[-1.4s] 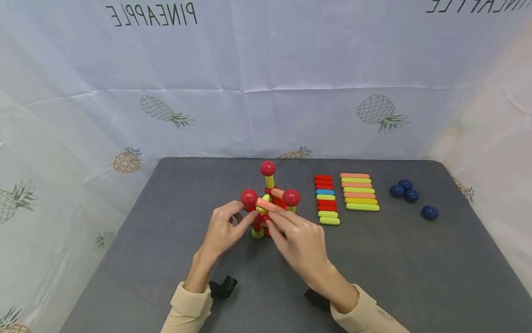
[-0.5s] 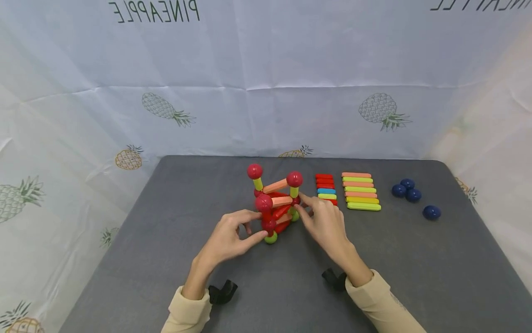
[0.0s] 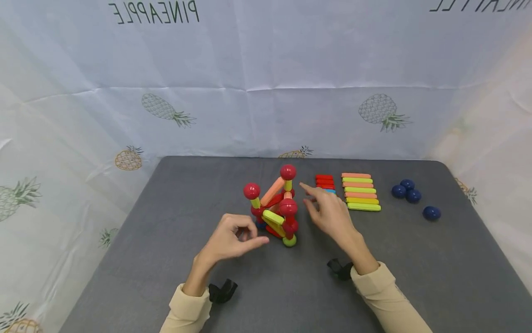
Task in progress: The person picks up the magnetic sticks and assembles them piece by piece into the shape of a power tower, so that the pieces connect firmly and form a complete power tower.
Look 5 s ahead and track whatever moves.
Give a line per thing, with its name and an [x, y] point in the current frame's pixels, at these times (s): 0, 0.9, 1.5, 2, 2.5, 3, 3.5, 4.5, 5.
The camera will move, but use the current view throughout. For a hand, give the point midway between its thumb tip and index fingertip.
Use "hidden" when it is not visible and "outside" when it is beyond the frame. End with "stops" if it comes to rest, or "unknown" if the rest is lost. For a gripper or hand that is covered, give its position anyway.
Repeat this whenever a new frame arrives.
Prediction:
long lime-green stick: [364, 207] [362, 209] [357, 214] [319, 215] [272, 222] [270, 215] [272, 210] [280, 211] [281, 211]
left hand: [261, 242] [261, 220] [260, 216] [260, 215] [259, 213] [258, 214] [259, 216] [263, 217] [263, 219]
right hand: [304, 196] [361, 214] [354, 216] [311, 218] [265, 228] [268, 221] [270, 216] [298, 200] [311, 195]

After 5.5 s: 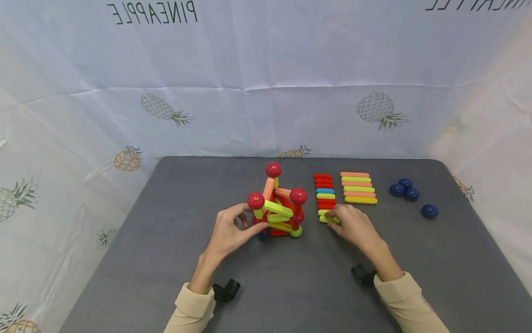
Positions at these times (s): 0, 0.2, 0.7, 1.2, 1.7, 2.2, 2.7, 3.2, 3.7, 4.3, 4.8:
magnetic stick and ball tower: [278, 206] [278, 206] [278, 206] [278, 208] [276, 207] [275, 207] [271, 204] [267, 202] [272, 209] [288, 222] [288, 222]
long lime-green stick: [278, 209] [278, 208] [278, 207] [277, 208] [273, 207] [271, 207] [268, 204] [263, 203] [273, 214] [295, 225] [294, 225]
short lime-green stick: [329, 220] [329, 220] [327, 213] [286, 187] [272, 198] [272, 199] [267, 194] [261, 193] [271, 203] [294, 214] [293, 215]
short lime-green stick: [324, 213] [324, 213] [324, 213] [324, 213] [324, 213] [324, 213] [324, 213] [327, 215] [322, 202] [293, 185] [290, 190]
left hand: [262, 221] [262, 219] [257, 208] [257, 209] [257, 208] [257, 209] [253, 213] [262, 211] [262, 227] [263, 232] [272, 216]
right hand: [328, 224] [328, 227] [323, 216] [282, 192] [269, 202] [268, 203] [315, 196] [325, 219] [321, 205] [290, 188] [286, 194]

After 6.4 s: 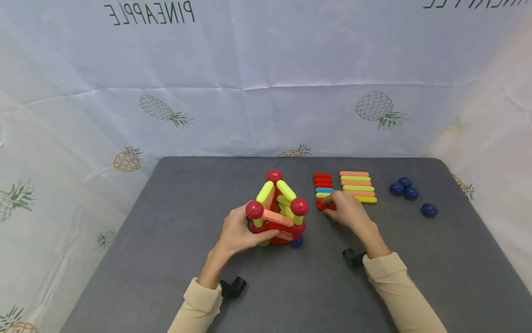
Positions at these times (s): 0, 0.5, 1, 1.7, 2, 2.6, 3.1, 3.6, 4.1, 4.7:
magnetic stick and ball tower: [277, 214] [277, 214] [278, 214] [275, 215] [275, 215] [274, 215] [282, 220] stops
short lime-green stick: [286, 191] [286, 191] [286, 190] [281, 185] [281, 185] [281, 187] [282, 191] [282, 193] [274, 200] [274, 200]
short lime-green stick: [265, 192] [265, 192] [266, 193] [265, 192] [265, 192] [265, 193] [267, 204] [271, 210] [280, 220] [282, 220]
short red stick: [326, 207] [326, 209] [304, 182] [278, 206] [277, 209] [277, 209] [289, 211] [294, 208] [296, 203] [296, 203]
left hand: [272, 223] [273, 225] [274, 224] [273, 224] [274, 223] [274, 225] [257, 231] [269, 222] [277, 231] [279, 233]
right hand: [325, 210] [323, 211] [299, 187] [271, 213] [269, 215] [279, 217] [300, 206] [312, 195] [322, 204] [320, 195]

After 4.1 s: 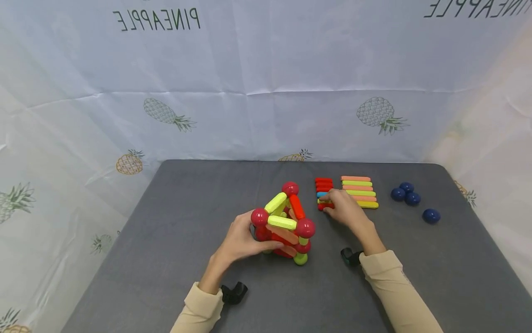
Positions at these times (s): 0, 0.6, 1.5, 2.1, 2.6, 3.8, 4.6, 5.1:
short lime-green stick: [276, 203] [277, 203] [277, 203] [276, 202] [279, 218] [288, 227] [291, 221] [291, 221]
short lime-green stick: [282, 223] [284, 223] [284, 222] [285, 223] [297, 233] [309, 219] [305, 205] [304, 205]
short red stick: [298, 206] [298, 206] [298, 206] [298, 206] [301, 211] [290, 205] [284, 200] [282, 201]
short red stick: [326, 205] [325, 197] [289, 174] [290, 174] [282, 186] [268, 201] [267, 205] [266, 206]
short lime-green stick: [322, 201] hidden hidden hidden [326, 199] [318, 169] [299, 173] [295, 174]
left hand: [279, 234] [281, 236] [281, 234] [281, 234] [267, 247] [284, 233] stops
right hand: [323, 208] [321, 198] [287, 177] [293, 174] [321, 198] [317, 170] [298, 175] [312, 166]

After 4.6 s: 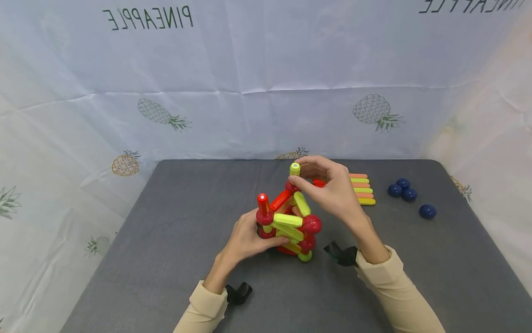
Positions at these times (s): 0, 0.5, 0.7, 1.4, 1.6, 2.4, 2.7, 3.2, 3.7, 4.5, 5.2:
short lime-green stick: [288, 220] [288, 220] [286, 215] [291, 224] [291, 224] [302, 213] [301, 205] stops
short lime-green stick: [302, 204] [300, 204] [295, 197] [288, 203] [288, 204] [284, 204] [282, 200] stops
short red stick: [281, 200] [279, 201] [274, 198] [269, 209] [269, 209] [280, 225] [283, 221] stops
short red stick: [263, 204] [263, 206] [261, 204] [270, 226] [271, 227] [299, 229] [305, 221] [305, 220] [306, 221] [312, 213] [312, 211]
short lime-green stick: [294, 173] [291, 173] [282, 169] [266, 182] [267, 182] [261, 197] [261, 196] [260, 196] [261, 198] stops
short light-blue stick: [320, 194] [320, 194] [320, 194] [320, 202] [316, 197] [306, 185] [301, 178] [303, 173] [302, 178] [294, 173] [294, 172]
dark blue ball: [427, 212] [427, 212] [427, 212] [427, 212] [427, 212] [427, 212] [427, 212] [427, 212] [433, 216] [439, 220] [400, 175]
left hand: [283, 230] [283, 229] [280, 226] [263, 239] [272, 227] [281, 229] [281, 227] [282, 225] [277, 232] [280, 230] [281, 229]
right hand: [294, 174] [307, 166] [316, 176] [318, 203] [315, 195] [306, 187] [301, 182] [305, 176] [400, 179] [438, 216] [401, 171]

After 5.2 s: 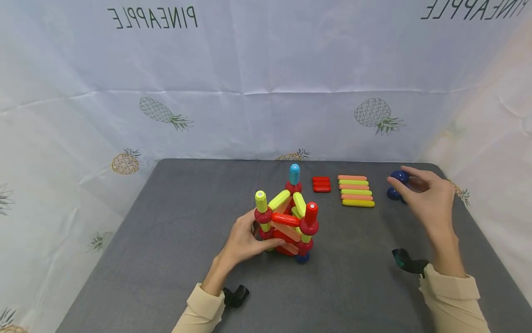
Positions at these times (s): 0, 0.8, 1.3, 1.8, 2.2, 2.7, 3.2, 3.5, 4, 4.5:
dark blue ball: [399, 179] [311, 157] [297, 163] [296, 160] [297, 159] [296, 160] [297, 160] [297, 160] [291, 157] [291, 158]
dark blue ball: [409, 200] [409, 200] [409, 200] [410, 196] [411, 194] [410, 198] [402, 199] [406, 193] [371, 164] [321, 188]
right hand: [400, 175] [311, 161] [295, 166] [369, 149] [408, 187] [409, 194] [402, 200] [403, 191] [370, 166] [319, 195]

